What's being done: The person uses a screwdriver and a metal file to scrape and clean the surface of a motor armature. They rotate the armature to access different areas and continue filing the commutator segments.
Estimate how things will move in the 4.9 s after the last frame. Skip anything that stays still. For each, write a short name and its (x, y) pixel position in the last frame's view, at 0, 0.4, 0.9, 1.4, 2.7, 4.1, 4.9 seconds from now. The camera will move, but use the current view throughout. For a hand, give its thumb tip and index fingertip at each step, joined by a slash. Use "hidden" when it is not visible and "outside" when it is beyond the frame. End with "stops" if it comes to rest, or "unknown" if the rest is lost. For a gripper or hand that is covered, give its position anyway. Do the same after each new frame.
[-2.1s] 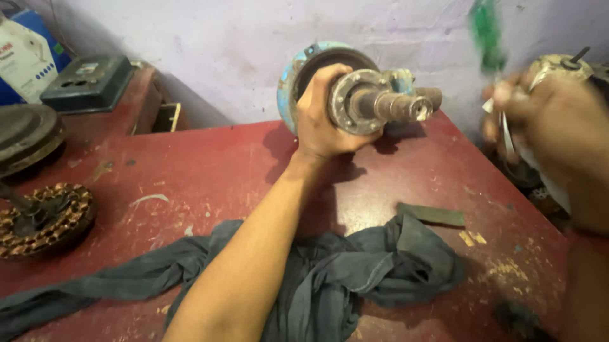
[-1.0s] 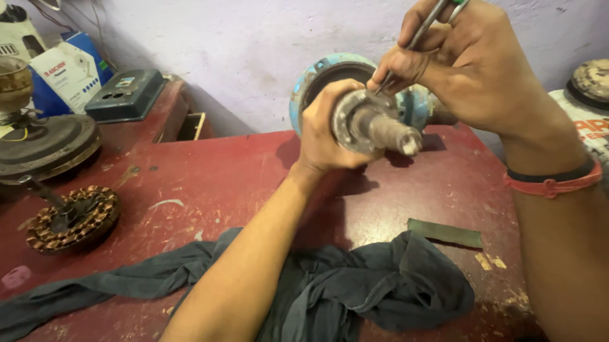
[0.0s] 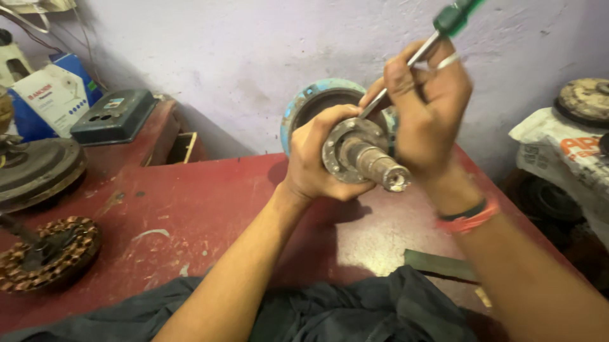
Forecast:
green-handled screwdriver: (440, 33) (432, 24) (399, 36) (408, 31) (385, 53) (413, 35) (402, 38)
left hand: (380, 168)/(354, 109) (370, 177)/(368, 115) (366, 179)/(375, 111) (367, 180)/(375, 111) (367, 175)/(371, 108) stops
right hand: (389, 56)/(393, 55) (393, 77)/(398, 75) (372, 95)/(376, 84) (378, 88)/(382, 80) (371, 104)/(373, 94) (384, 95)/(387, 86) (374, 97)/(380, 86)

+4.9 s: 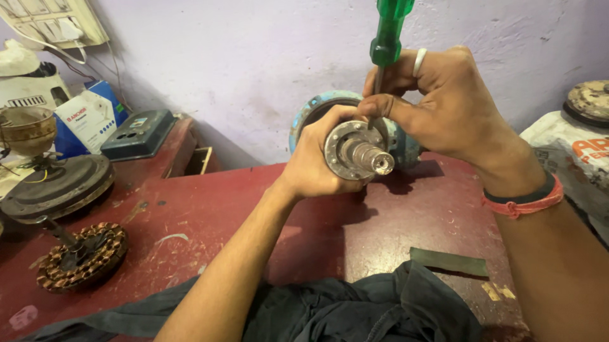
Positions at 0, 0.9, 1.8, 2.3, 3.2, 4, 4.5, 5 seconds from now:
green-handled screwdriver: (384, 55) (375, 61) (428, 122) (458, 100) (465, 67) (427, 47) stops
right hand: (363, 107)/(369, 96) (359, 108)/(366, 98) (431, 97)/(409, 81) (477, 48)/(449, 35) (408, 87)/(390, 101) (383, 102)/(385, 102) stops

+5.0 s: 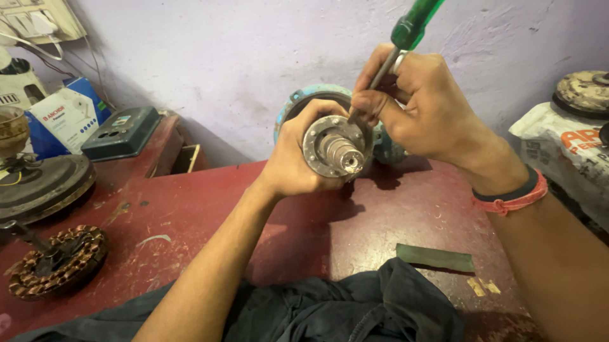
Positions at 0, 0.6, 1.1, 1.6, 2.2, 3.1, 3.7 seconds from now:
green-handled screwdriver: (404, 40) (398, 47) (399, 52) (440, 119) (431, 208) (401, 212) (401, 212)
dark green sandpaper strip: (435, 258) (435, 258) (435, 258) (435, 258) (435, 258) (406, 256) (367, 114)
right hand: (360, 97)/(365, 97) (357, 104)/(364, 104) (355, 104)/(361, 105) (427, 138)/(417, 133) (440, 216)/(451, 214) (413, 261)/(407, 250) (368, 118)/(369, 115)

